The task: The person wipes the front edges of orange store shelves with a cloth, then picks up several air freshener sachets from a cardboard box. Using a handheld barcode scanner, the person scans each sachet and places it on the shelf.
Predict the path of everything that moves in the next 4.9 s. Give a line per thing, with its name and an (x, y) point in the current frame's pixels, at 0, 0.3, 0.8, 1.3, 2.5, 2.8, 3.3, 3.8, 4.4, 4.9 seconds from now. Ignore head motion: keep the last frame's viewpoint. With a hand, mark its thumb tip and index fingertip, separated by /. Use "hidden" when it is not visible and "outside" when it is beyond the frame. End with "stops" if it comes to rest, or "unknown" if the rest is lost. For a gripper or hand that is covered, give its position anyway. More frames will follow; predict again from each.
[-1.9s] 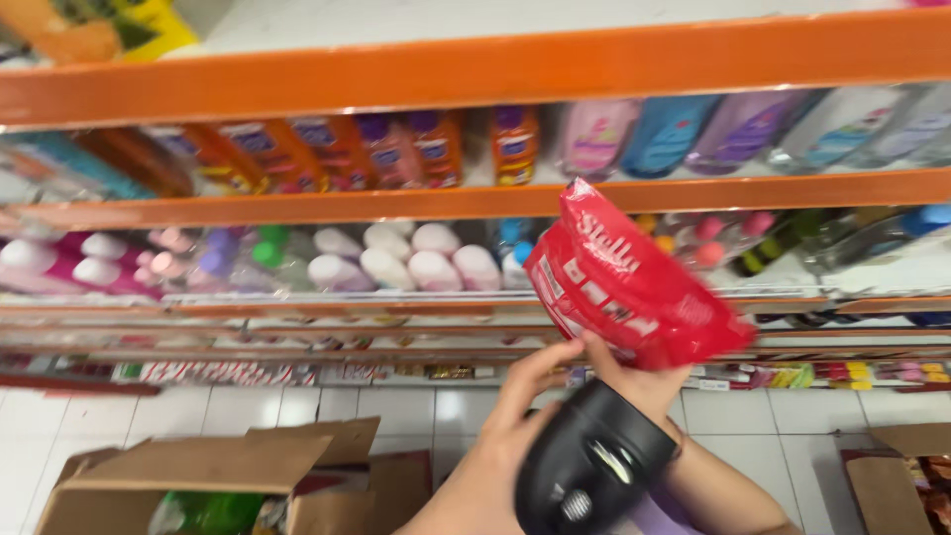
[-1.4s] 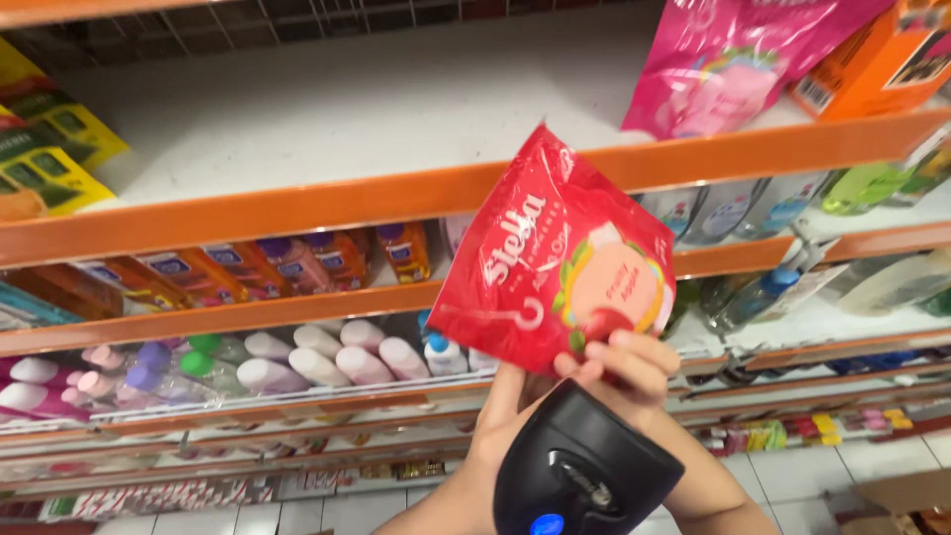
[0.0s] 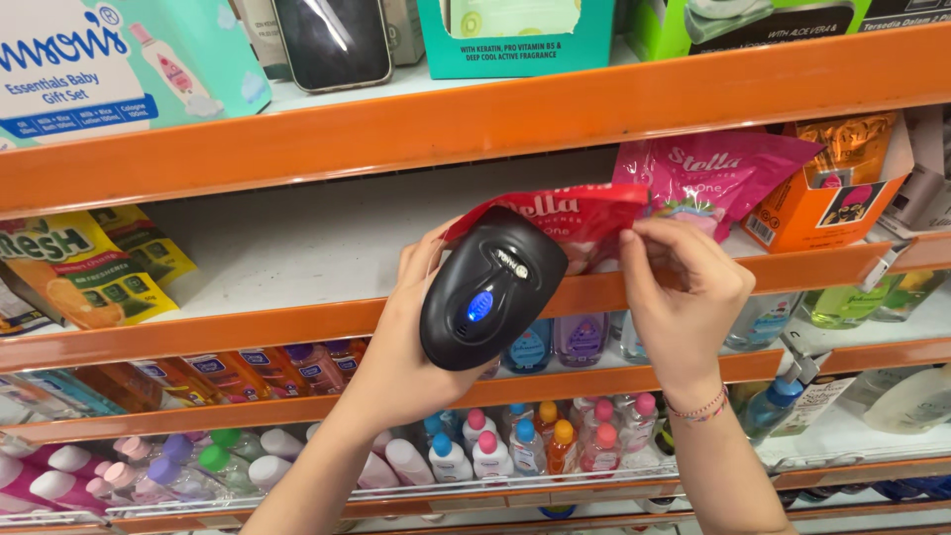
red Stella air freshener sachet: (572, 220) (559, 195) (546, 193) (559, 201) hidden hidden hidden hidden hidden hidden
black handheld barcode scanner: (490, 290) (511, 279) (525, 278) (429, 355) hidden hidden hidden outside outside outside
left hand: (502, 353)/(503, 261) (520, 340)/(524, 249) (536, 335)/(538, 252) (476, 406)/(415, 269) outside outside outside outside outside outside
right hand: (630, 231)/(637, 226) (626, 219)/(640, 194) (585, 258)/(612, 177) (588, 274)/(611, 237) outside outside outside outside outside outside

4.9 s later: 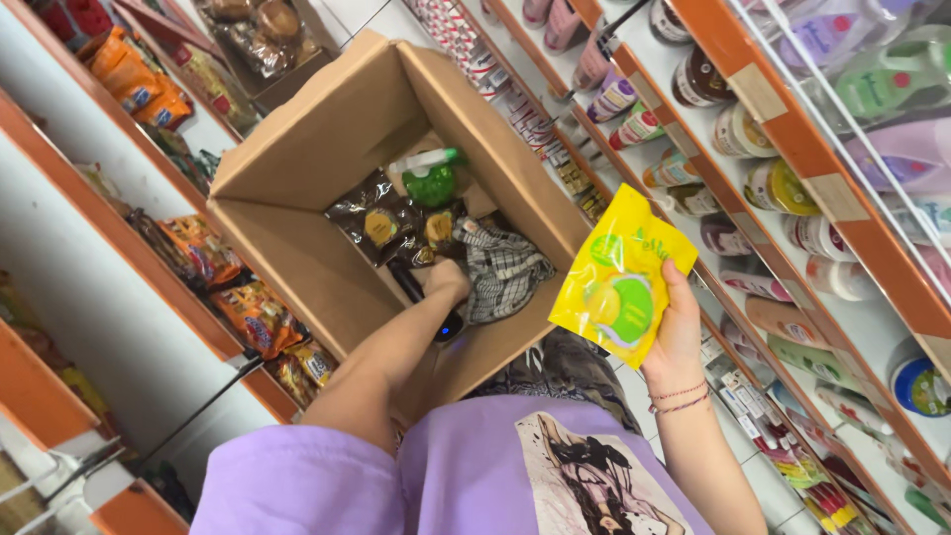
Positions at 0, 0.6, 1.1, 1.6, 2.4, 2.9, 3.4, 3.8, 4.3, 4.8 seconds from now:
black handheld barcode scanner: (431, 309) (406, 332) stops
yellow Stella air freshener sachet: (621, 276) (595, 275) (574, 211) (559, 284) (522, 271) (571, 229) (557, 273) (607, 200) (656, 188) (677, 178)
olive green cloth: hidden (470, 234) (574, 266) (507, 233) (467, 315) (530, 311) (482, 210) (539, 301) (425, 298) (425, 298)
left hand: (457, 275)/(444, 268) (469, 261)/(465, 246) (547, 333)/(551, 304) (535, 290)/(550, 240) (503, 303)/(487, 261) (505, 356)/(553, 325) (519, 258)/(518, 191) (521, 354)/(542, 310) (513, 289)/(513, 224) (485, 265)/(491, 237)
right hand: (669, 264)/(640, 243) (658, 253)/(618, 232) (650, 239)/(598, 211) (628, 255)/(582, 195) (589, 236)/(586, 174) (639, 203)/(592, 179) (619, 237)/(557, 212) (707, 159)/(637, 130) (715, 173)/(668, 151) (732, 177)/(698, 147)

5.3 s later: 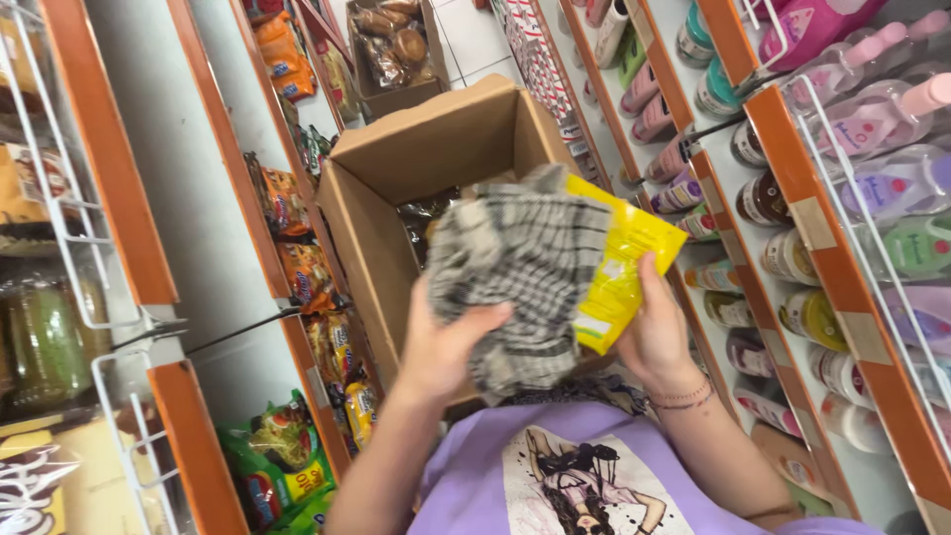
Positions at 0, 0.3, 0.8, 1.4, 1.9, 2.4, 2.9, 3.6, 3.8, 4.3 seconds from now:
black handheld barcode scanner: (451, 352) (451, 352) (451, 352) (451, 352) (451, 352) (451, 352) (451, 352) (451, 352) (451, 352) (398, 278)
yellow Stella air freshener sachet: (624, 260) (602, 256) (587, 236) (570, 281) (607, 258) (597, 288) (657, 254) (573, 256) (590, 243) (603, 251)
grey checkered cloth: (516, 279) (465, 284) (516, 288) (501, 320) (522, 273) (552, 274) (556, 283) (491, 300) stops
left hand: (509, 302)/(485, 231) (582, 351)/(566, 267) (545, 352)/(573, 324) (534, 352)/(504, 274) (556, 376)/(598, 349) (542, 336)/(564, 262) (563, 350)/(569, 290) (487, 233)/(523, 213) (468, 263)/(462, 259) (429, 311)/(433, 301)
right hand: (651, 253)/(612, 235) (600, 275)/(559, 256) (649, 236)/(612, 183) (604, 290)/(596, 219) (637, 283)/(593, 253) (632, 287)/(584, 262) (734, 266)/(678, 217) (579, 289)/(567, 250) (601, 278)/(589, 250) (610, 279)/(601, 253)

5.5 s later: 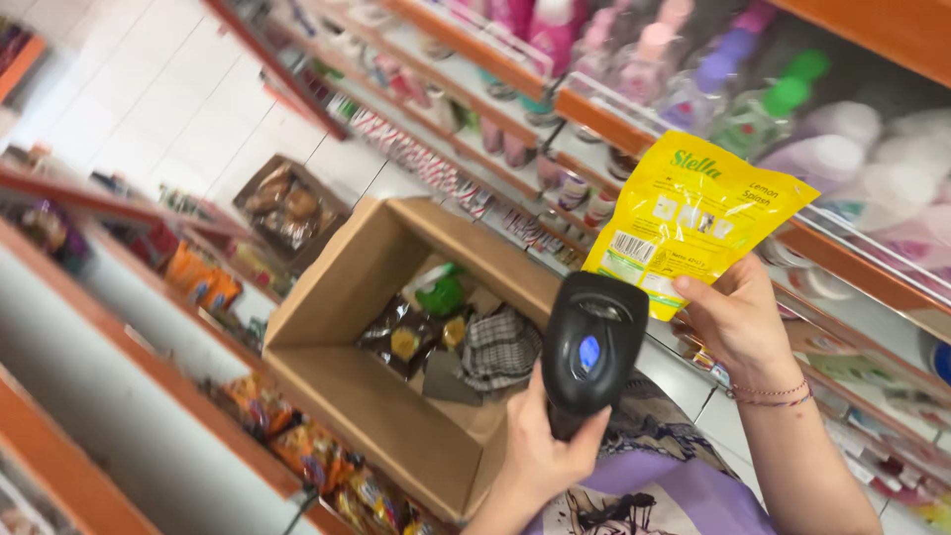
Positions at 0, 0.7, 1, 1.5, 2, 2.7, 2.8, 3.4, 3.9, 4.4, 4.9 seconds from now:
black handheld barcode scanner: (591, 349) outside hidden hidden hidden hidden hidden hidden hidden hidden outside
yellow Stella air freshener sachet: (691, 223) outside outside outside hidden hidden hidden hidden hidden hidden hidden
left hand: (600, 405)/(579, 368) (807, 431)/(785, 358) outside outside unknown
right hand: (677, 280)/(677, 231) outside outside unknown

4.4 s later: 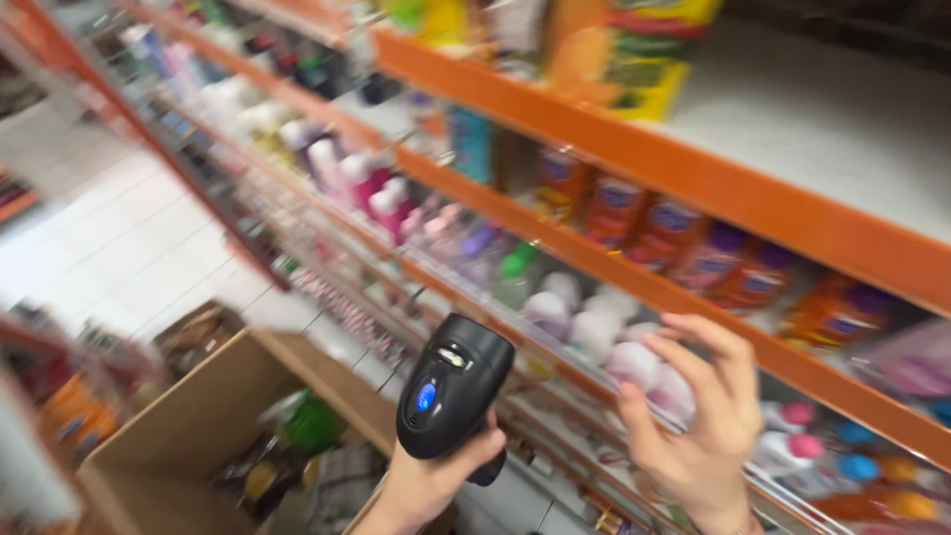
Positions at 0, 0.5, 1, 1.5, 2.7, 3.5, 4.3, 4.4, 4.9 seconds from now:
black handheld barcode scanner: (453, 389) (193, 501) outside (195, 532) (353, 429) outside outside outside (510, 421)
brown Stella air freshener sachet: (256, 473) (256, 473) (256, 473) (245, 474) (461, 433) (690, 504) (671, 494) (664, 457) (658, 393)
left hand: (497, 441)/(488, 413) (237, 499)/(228, 501) (216, 533)/outside (221, 530)/(218, 528) (371, 483)/(372, 442) outside outside outside (527, 369)/(571, 347)
right hand: (628, 379)/(653, 338) (242, 417)/(221, 395) (283, 461)/(275, 453) (264, 471)/(262, 461) (462, 490)/(462, 435) outside/(685, 497) (652, 511)/(693, 512) (637, 508)/(662, 497) (700, 435)/(745, 406)

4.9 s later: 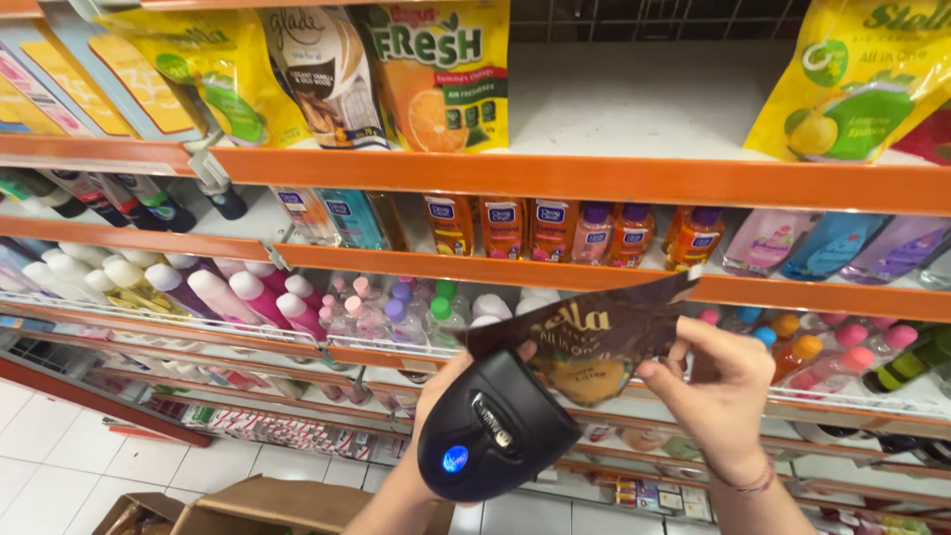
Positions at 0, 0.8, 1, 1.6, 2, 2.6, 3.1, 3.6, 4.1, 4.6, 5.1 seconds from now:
black handheld barcode scanner: (495, 428) (524, 171) (512, 155) (530, 107) (417, 254) outside outside outside outside outside outside
brown Stella air freshener sachet: (591, 342) (618, 111) (613, 92) (612, 86) (593, 73) hidden hidden hidden hidden hidden hidden
brown Stella air freshener sachet: outside outside outside outside outside outside outside outside outside outside (429, 532)
left hand: (488, 377)/(513, 341) (521, 228)/(537, 153) (524, 213)/(522, 148) (545, 172)/(533, 100) (463, 301)/(423, 230) outside outside outside outside outside outside
right hand: (636, 358)/(653, 319) (657, 133)/(673, 131) (659, 121)/(690, 121) (612, 144)/(646, 85) (609, 183)/(634, 157) outside outside outside outside outside (433, 502)/outside

